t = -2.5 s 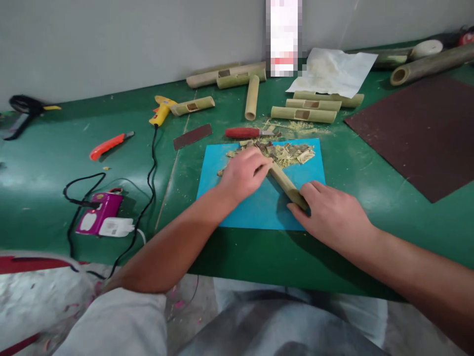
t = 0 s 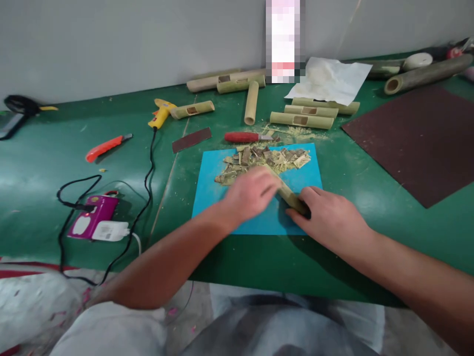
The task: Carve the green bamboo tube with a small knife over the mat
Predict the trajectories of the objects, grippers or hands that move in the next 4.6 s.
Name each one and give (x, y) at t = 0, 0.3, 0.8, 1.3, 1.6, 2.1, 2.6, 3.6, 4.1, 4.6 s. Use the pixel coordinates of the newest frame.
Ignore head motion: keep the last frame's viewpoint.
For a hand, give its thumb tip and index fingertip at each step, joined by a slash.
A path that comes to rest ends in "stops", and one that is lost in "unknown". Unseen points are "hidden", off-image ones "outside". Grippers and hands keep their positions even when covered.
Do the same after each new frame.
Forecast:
green bamboo tube with cut slot: (285, 192) (286, 192) (283, 191) (281, 184) (282, 185) (282, 185) (280, 183) (284, 188) stops
left hand: (280, 184)/(277, 189) (282, 188)/(280, 193) (269, 174)/(270, 177) (272, 173)/(271, 176) (274, 176)/(272, 181) (282, 188)/(275, 195) (276, 177)/(274, 180) (278, 180)/(275, 187) (286, 193)/(279, 201) (280, 183)/(274, 191)

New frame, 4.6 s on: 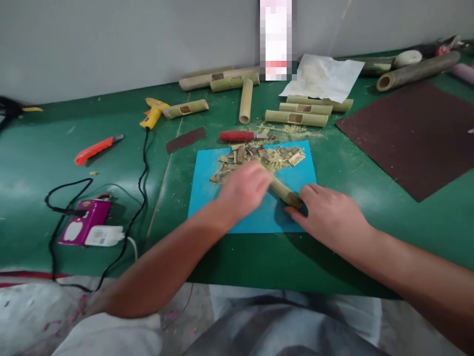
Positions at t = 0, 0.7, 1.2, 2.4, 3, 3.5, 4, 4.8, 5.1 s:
left hand: (277, 182)/(271, 191) (283, 191)/(277, 199) (283, 197)/(280, 203) (259, 170)/(259, 174) (257, 165)/(258, 166) (259, 167)/(261, 165) (274, 181)/(271, 186) (280, 189)/(274, 196) (278, 185)/(273, 192)

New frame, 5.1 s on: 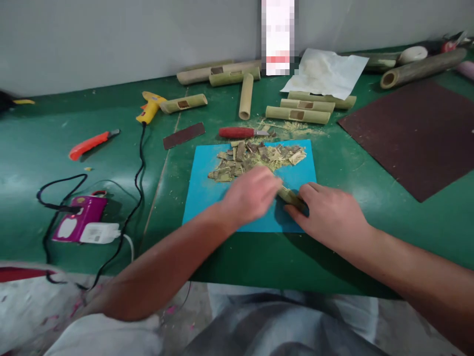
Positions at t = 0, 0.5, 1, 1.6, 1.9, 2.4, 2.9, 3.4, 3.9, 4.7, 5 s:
green bamboo tube with cut slot: (281, 189) (279, 188) (279, 186) (280, 190) (284, 178) (282, 184) (282, 184) (280, 180) stops
left hand: (278, 182)/(272, 190) (275, 180)/(271, 186) (280, 192)/(272, 200) (275, 181)/(270, 188) (274, 175)/(275, 175) (285, 187)/(283, 190) (275, 174)/(273, 179) (271, 171)/(270, 175) stops
right hand: (291, 205)/(303, 206) (291, 206)/(305, 208) (291, 204)/(303, 207) (290, 203)/(303, 207) (298, 193)/(308, 199) (293, 200)/(306, 205) stops

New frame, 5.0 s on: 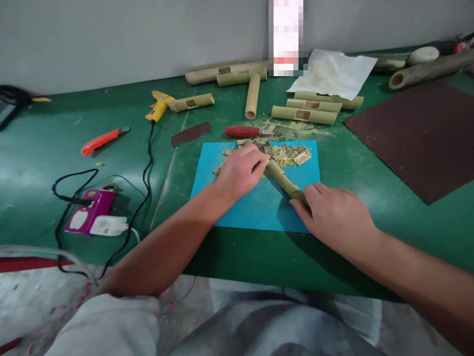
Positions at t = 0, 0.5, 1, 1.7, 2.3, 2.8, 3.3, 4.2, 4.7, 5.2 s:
left hand: (276, 169)/(273, 173) (278, 172)/(274, 178) (279, 173)/(275, 180) (287, 188)/(278, 195) (285, 183)/(278, 190) (285, 187)/(279, 193) (281, 180)/(275, 187) (280, 182)/(276, 188) (271, 170)/(270, 171) (274, 172)/(269, 178)

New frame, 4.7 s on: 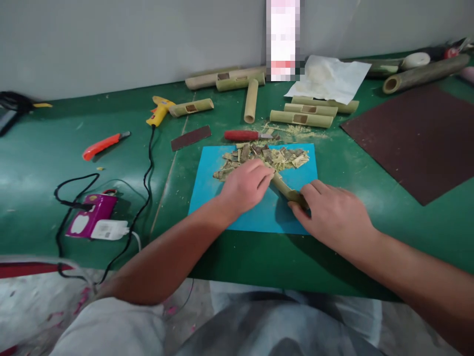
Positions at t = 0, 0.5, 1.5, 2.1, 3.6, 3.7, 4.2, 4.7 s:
left hand: (269, 170)/(269, 172) (272, 173)/(268, 179) (292, 192)/(282, 202) (277, 172)/(278, 170) (281, 175)/(276, 182) (279, 173)/(274, 181) (276, 173)/(274, 178) (281, 178)/(276, 184)

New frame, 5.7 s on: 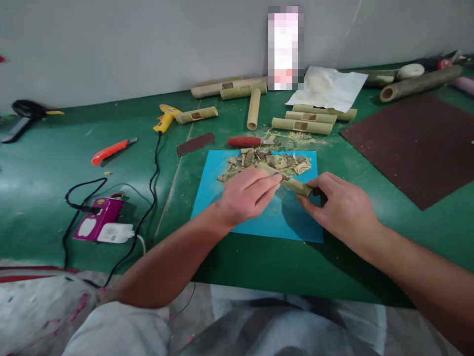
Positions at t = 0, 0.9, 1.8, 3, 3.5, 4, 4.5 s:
green bamboo tube with cut slot: (288, 181) (298, 169) (306, 177) (325, 172) (321, 172) stops
right hand: (302, 195)/(310, 194) (315, 190)/(320, 177) (314, 191)/(319, 176) (328, 181)/(338, 160) (322, 180)/(328, 165) stops

